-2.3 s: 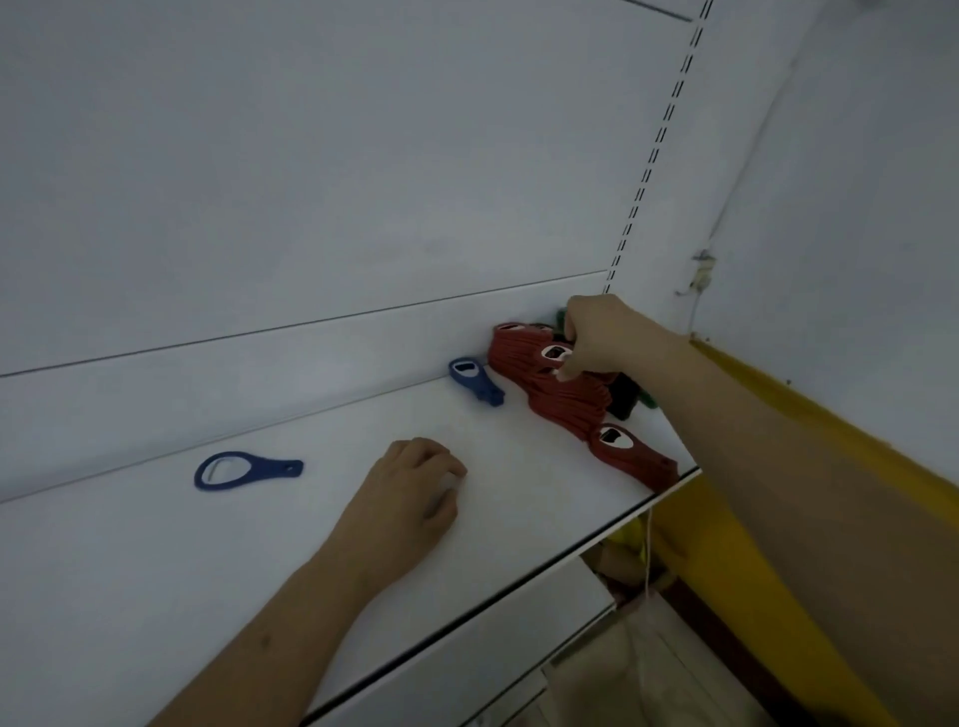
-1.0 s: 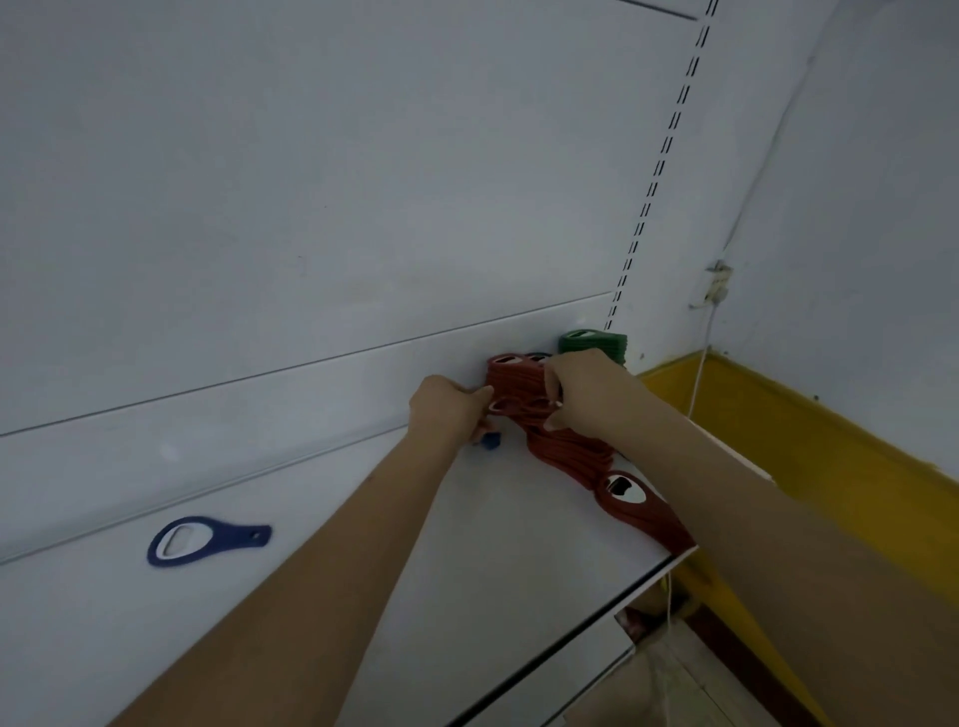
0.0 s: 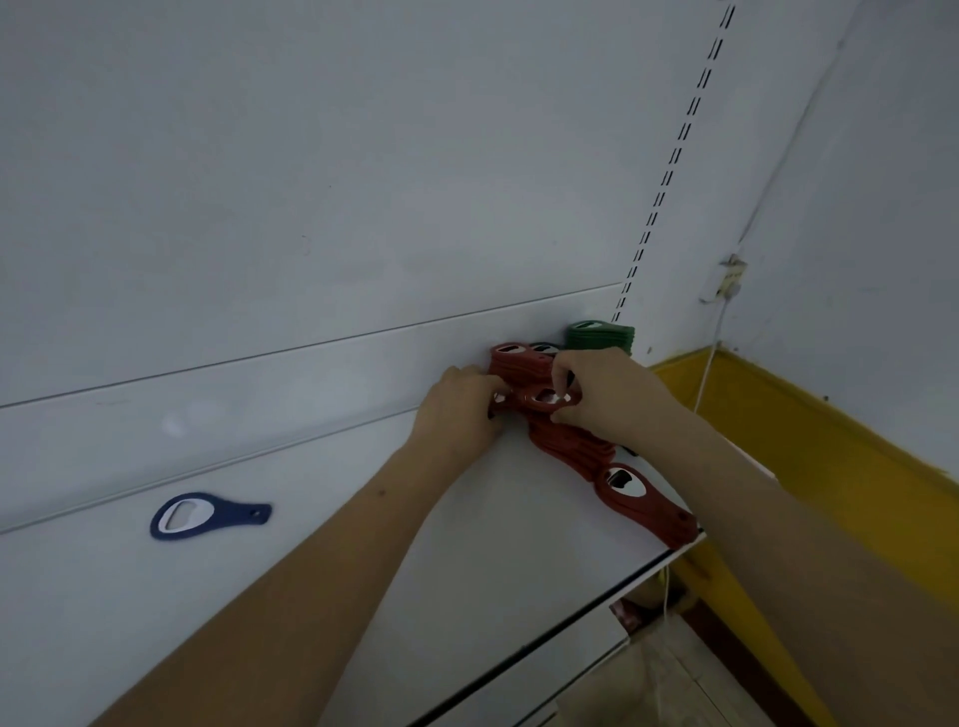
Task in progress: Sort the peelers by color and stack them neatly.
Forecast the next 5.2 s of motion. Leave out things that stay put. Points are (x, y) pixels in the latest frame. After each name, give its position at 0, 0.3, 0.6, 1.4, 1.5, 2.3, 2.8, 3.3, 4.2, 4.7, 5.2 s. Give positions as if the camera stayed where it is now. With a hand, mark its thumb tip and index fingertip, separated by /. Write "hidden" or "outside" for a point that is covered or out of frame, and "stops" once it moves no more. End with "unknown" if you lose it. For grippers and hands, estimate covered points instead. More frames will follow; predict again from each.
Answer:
red bottle opener: (539, 399) (544, 396) (541, 396) (663, 467) (649, 484) stops
small stack of red bottle openers: hidden hidden hidden (531, 400) (532, 401) (521, 381) (473, 431) (484, 445) (483, 475) (570, 404) (578, 404)
left hand: (498, 422)/(508, 395) (493, 418)/(496, 411) (499, 424)/(497, 411) (511, 407)/(512, 398) (510, 408)/(513, 397) (491, 396)/(503, 373) (474, 471)/(466, 431) (484, 491)/(493, 452) (488, 497)/(499, 451) (453, 445)/(460, 406) (446, 442)/(459, 411)
right hand: (546, 415)/(560, 393) (553, 406)/(554, 387) (553, 395)/(555, 389) (662, 483)/(657, 461) (649, 497)/(646, 476) (493, 387)/(554, 347) (459, 423)/(462, 410) (470, 457)/(477, 438) (540, 508)/(520, 480) (587, 423)/(593, 396) (586, 422)/(602, 390)

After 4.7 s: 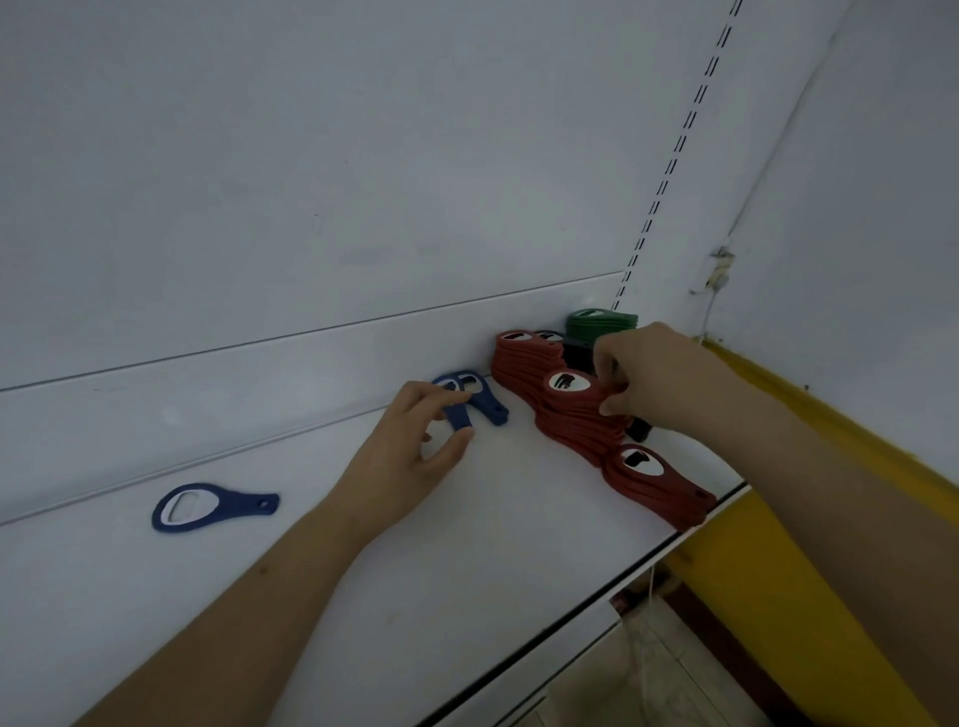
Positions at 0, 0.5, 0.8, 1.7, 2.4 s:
left hand: (465, 431)/(470, 392) (457, 429)/(469, 398) (455, 430)/(468, 400) outside unknown
right hand: (598, 408)/(605, 382) (595, 407)/(610, 376) (597, 406)/(607, 381) outside unknown

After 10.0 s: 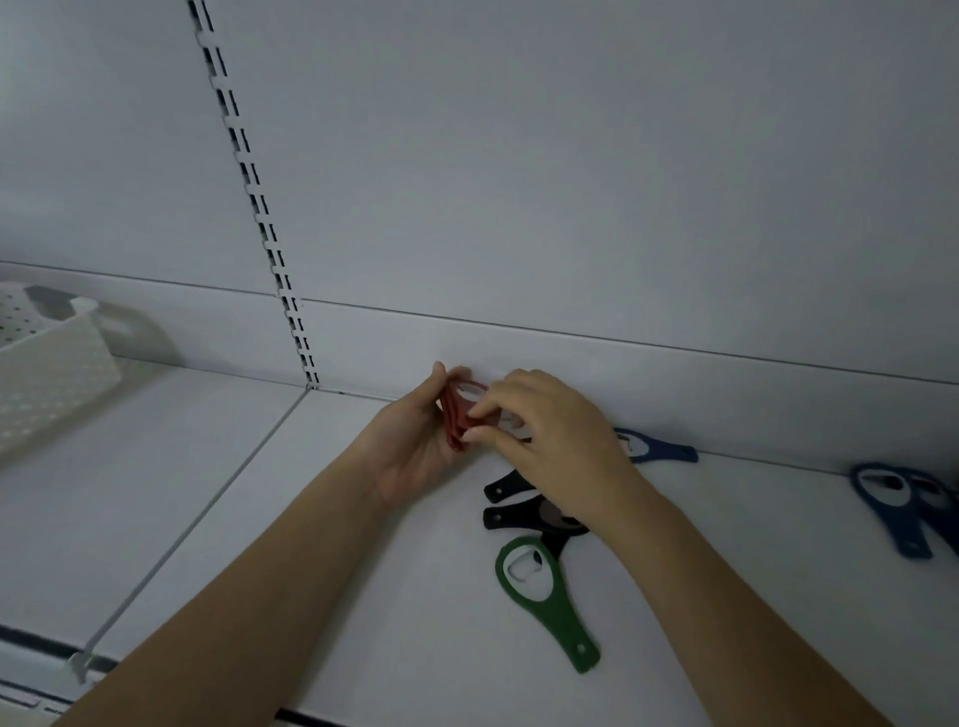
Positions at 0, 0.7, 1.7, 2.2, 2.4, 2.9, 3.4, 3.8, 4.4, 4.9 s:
red bottle opener: (456, 414) (499, 439) (496, 426) (501, 417) (564, 423) outside outside outside outside outside
black bottle opener: (532, 516) (532, 516) (532, 516) (532, 516) (532, 516) (532, 516) (532, 516) (532, 516) (532, 516) (552, 502)
left hand: (445, 362)/(476, 374) (523, 407)/(523, 384) (515, 397)/(514, 369) (479, 354)/(506, 372) (506, 354)/(536, 355) (958, 689)/outside outside outside (919, 678)/(952, 648) (588, 520)/(568, 468)
right hand: (462, 431)/(472, 417) (632, 535)/(669, 539) (506, 432)/(526, 446) (491, 457)/(525, 450) (562, 472)/(599, 467) outside outside outside outside (617, 446)/(645, 434)

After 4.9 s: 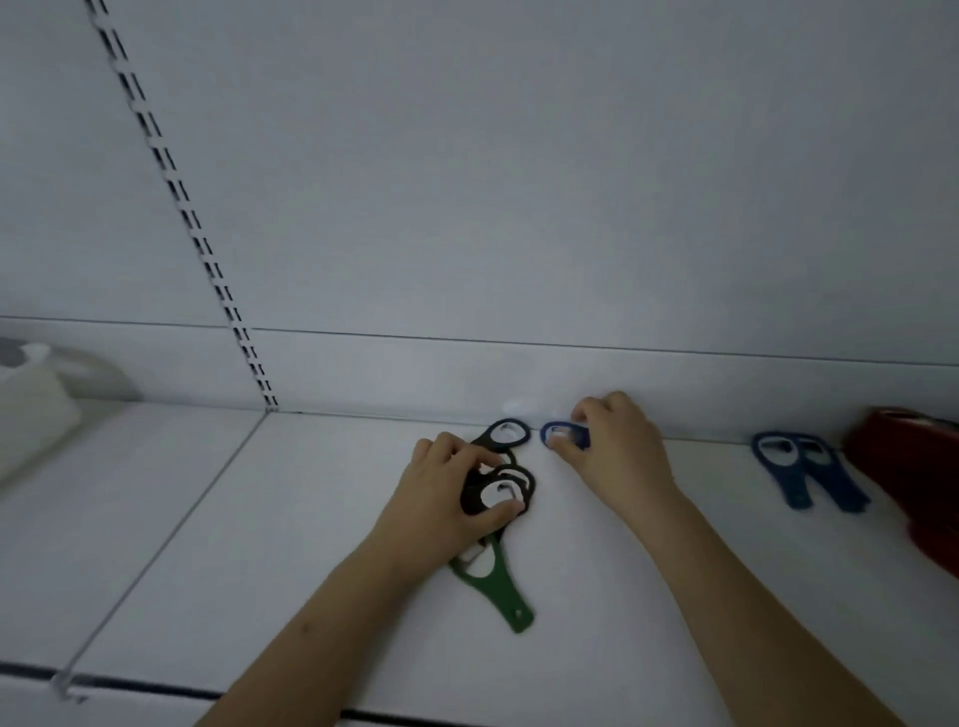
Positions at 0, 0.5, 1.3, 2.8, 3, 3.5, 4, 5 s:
blue bottle opener: (569, 436) (570, 448) (789, 450) (812, 453) (823, 464) stops
black bottle opener: (494, 493) (488, 485) (599, 469) (597, 470) (579, 419) (476, 426) (477, 419) (455, 424)
black bottle opener: (463, 477) (463, 477) (463, 477) (463, 477) (463, 477) (463, 477) (463, 477) (571, 464)
black bottle opener: hidden hidden hidden hidden (588, 496) (571, 499) (528, 423) hidden
left hand: (521, 504)/(506, 461) (513, 489)/(501, 458) (613, 475)/(594, 457) (599, 462)/(605, 451) (578, 406)/(589, 402) (472, 400)/(475, 410) (477, 405)/(494, 413) (453, 383)/(486, 380)
right hand: (551, 438)/(576, 424) (550, 455)/(591, 440) (784, 461)/(816, 475) (820, 445)/(843, 444) (695, 467)/(719, 484) (555, 507)/(597, 474) (543, 411)/(546, 410) (551, 461)/(564, 439)

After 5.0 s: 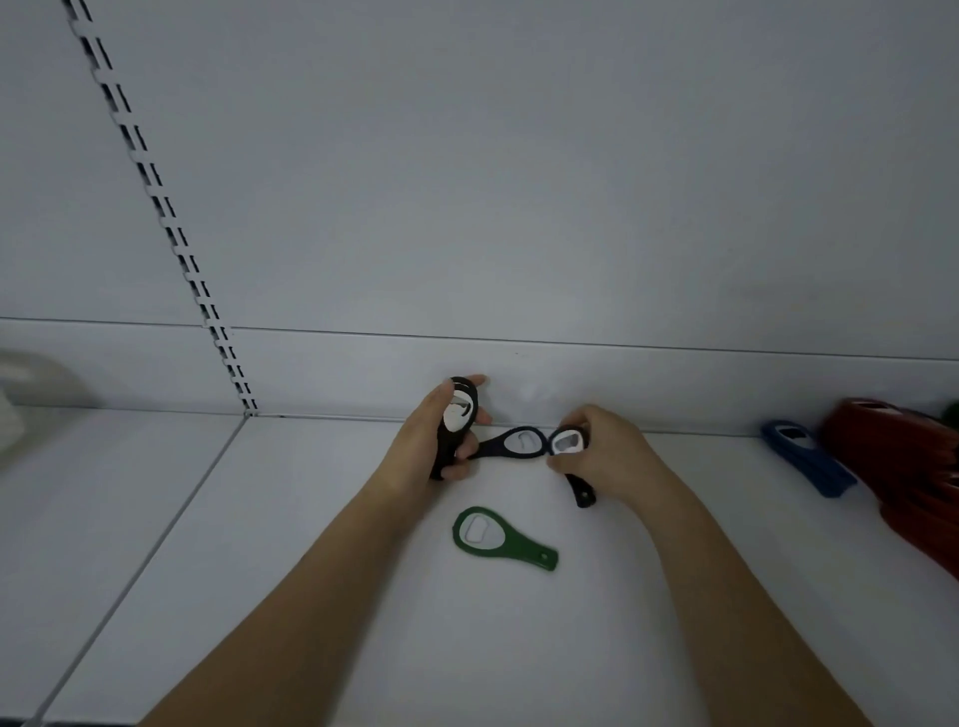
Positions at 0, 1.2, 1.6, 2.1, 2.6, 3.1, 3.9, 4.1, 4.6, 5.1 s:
black bottle opener: (454, 424) (439, 428) (443, 422) (480, 462) (454, 418) (462, 416) outside outside outside outside
left hand: (454, 382)/(486, 379) (429, 375)/(463, 381) (439, 376)/(459, 365) (495, 420)/(521, 412) (458, 389)/(460, 368) (433, 366)/(461, 376) (783, 496)/(763, 486) (797, 511)/(770, 489) (810, 521)/(769, 490) (802, 521)/(770, 487)
right hand: (551, 459)/(562, 436) (517, 445)/(537, 432) (549, 415)/(544, 418) (507, 416)/(502, 412) (459, 452)/(488, 446) (466, 460)/(493, 450) outside outside outside outside

